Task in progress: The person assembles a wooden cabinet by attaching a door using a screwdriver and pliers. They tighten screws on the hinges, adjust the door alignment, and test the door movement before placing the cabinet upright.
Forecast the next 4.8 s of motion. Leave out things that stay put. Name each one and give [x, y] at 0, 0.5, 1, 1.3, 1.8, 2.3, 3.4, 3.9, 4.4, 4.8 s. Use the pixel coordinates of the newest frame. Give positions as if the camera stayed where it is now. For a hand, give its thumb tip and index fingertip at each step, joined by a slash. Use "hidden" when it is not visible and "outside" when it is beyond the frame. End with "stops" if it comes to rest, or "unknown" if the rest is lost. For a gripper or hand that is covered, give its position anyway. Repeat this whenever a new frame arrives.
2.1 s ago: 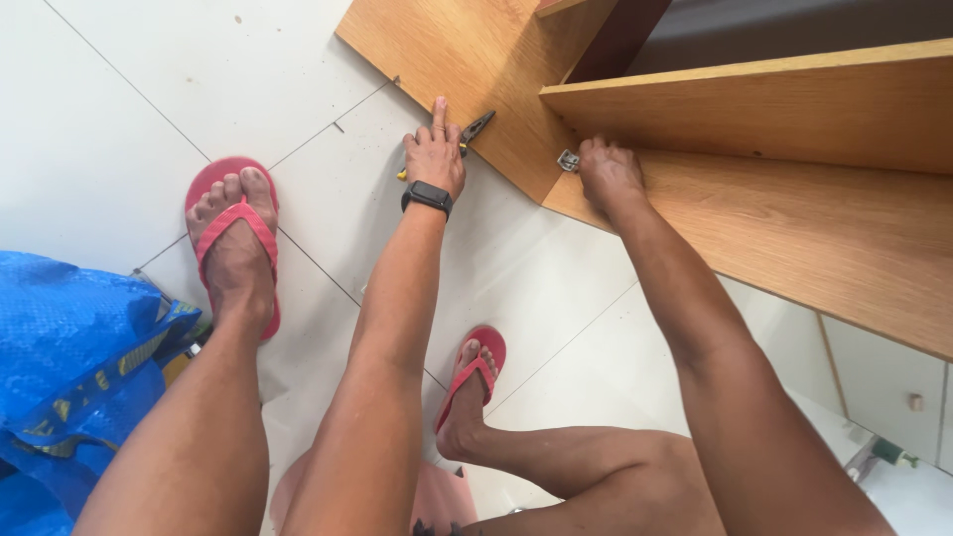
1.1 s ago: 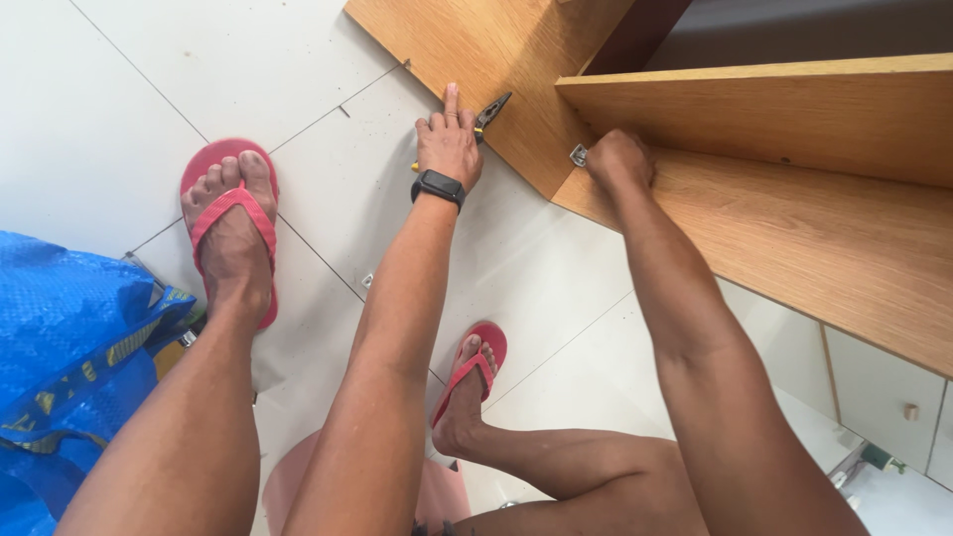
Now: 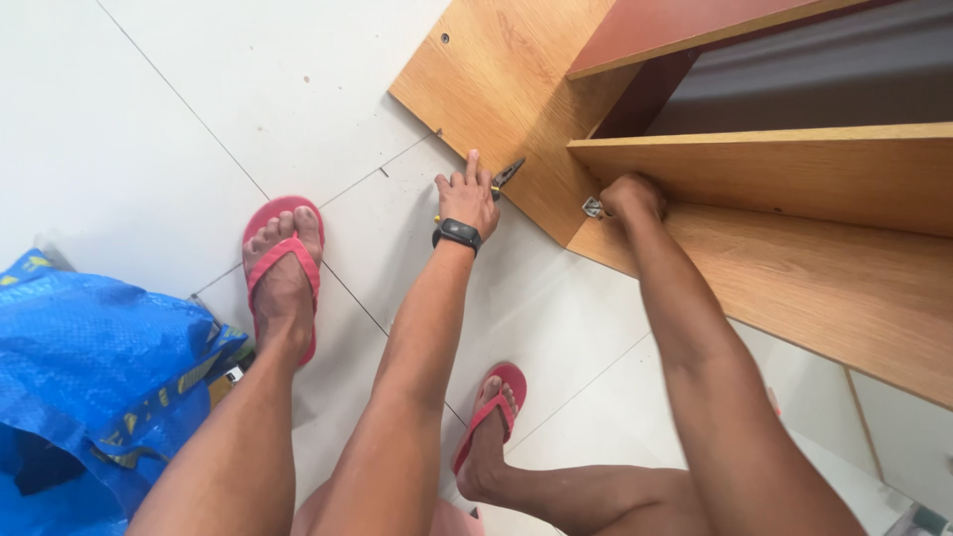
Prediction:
wooden cabinet with red-brown panel: [722, 149] [722, 149] [722, 149] [722, 149] [722, 149] [722, 149] [791, 142] [788, 196] [786, 234] [731, 252]
yellow-and-black needle-nose pliers: [496, 185] [493, 188] [494, 187] [491, 190] [399, 223] hidden [481, 196] stops
screwdriver with black-green handle: hidden hidden hidden hidden [479, 236] [525, 232] stops
left hand: [484, 194]/[478, 173] [480, 200]/[475, 176] [482, 204]/[475, 179] [479, 203]/[474, 180] [417, 238]/[382, 222] [467, 195]/[441, 182] unknown
right hand: [606, 202]/[617, 198] [614, 222]/[615, 212] [603, 214]/[607, 215] [600, 221]/[606, 224] [468, 240]/[483, 227] [593, 237]/[597, 226] outside unknown

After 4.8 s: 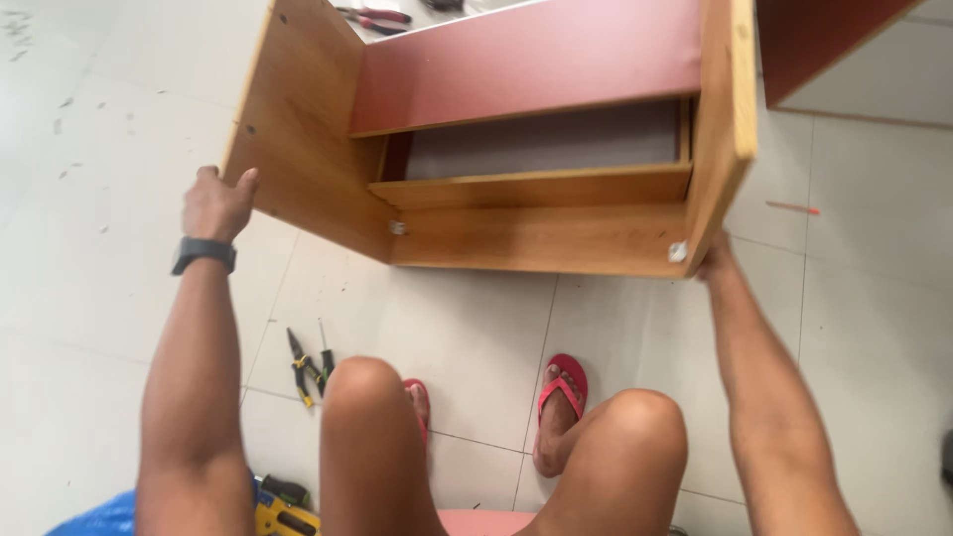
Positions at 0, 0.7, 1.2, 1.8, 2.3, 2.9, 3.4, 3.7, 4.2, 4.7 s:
wooden cabinet with red-brown panel: [521, 141] [532, 177] [556, 185] [534, 185] [524, 174] [529, 176] [526, 169] [513, 173] [530, 156] [550, 154]
left hand: [251, 167]/[205, 165] [271, 68]/[255, 83] [308, 125]/[293, 127] [298, 125]/[288, 136] [289, 123]/[276, 133] [317, 114]/[301, 121] [350, 56]/[320, 59] [355, 26]/[352, 36] [341, 8]/[344, 10] [388, 22]/[385, 30]
right hand: [701, 198]/[686, 196] [657, 268]/[643, 261] [763, 257]/[736, 238] [730, 252]/[732, 230] [713, 250]/[715, 228] [722, 255]/[726, 233] [761, 203]/[800, 190] [745, 148]/[776, 119] [760, 147]/[768, 104] [752, 165]/[778, 119]

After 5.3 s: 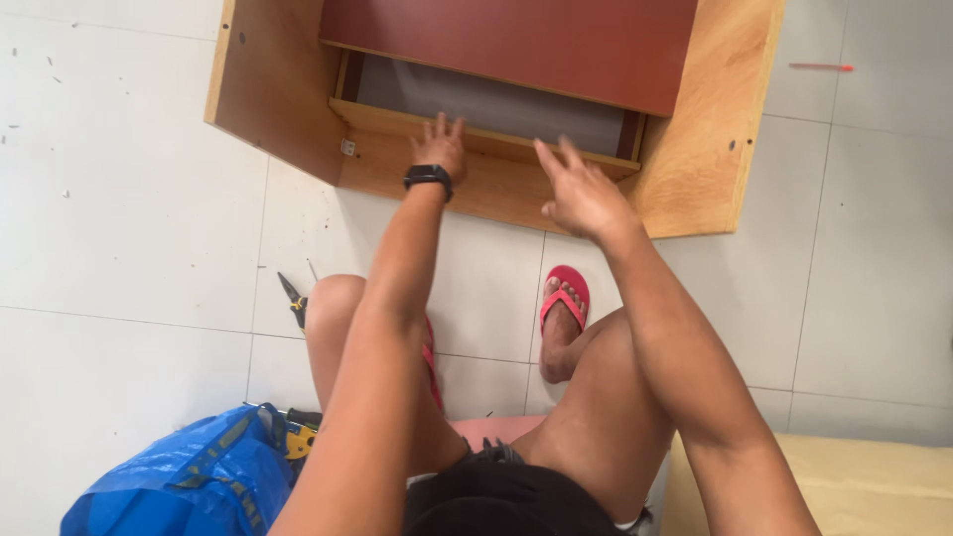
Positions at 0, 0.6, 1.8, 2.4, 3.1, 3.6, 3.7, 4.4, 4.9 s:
wooden cabinet with red-brown panel: [499, 101] [494, 113] [492, 100] [458, 142] [270, 31] stops
left hand: [449, 152]/[456, 114] [474, 191]/[480, 157] [689, 348]/[651, 289] [462, 391]/[470, 376] [656, 133]/[603, 131] outside outside outside outside
right hand: [546, 198]/[545, 132] [519, 175]/[527, 124] [722, 240]/[731, 242] [526, 387]/[522, 369] [891, 116]/[888, 76] outside outside outside outside

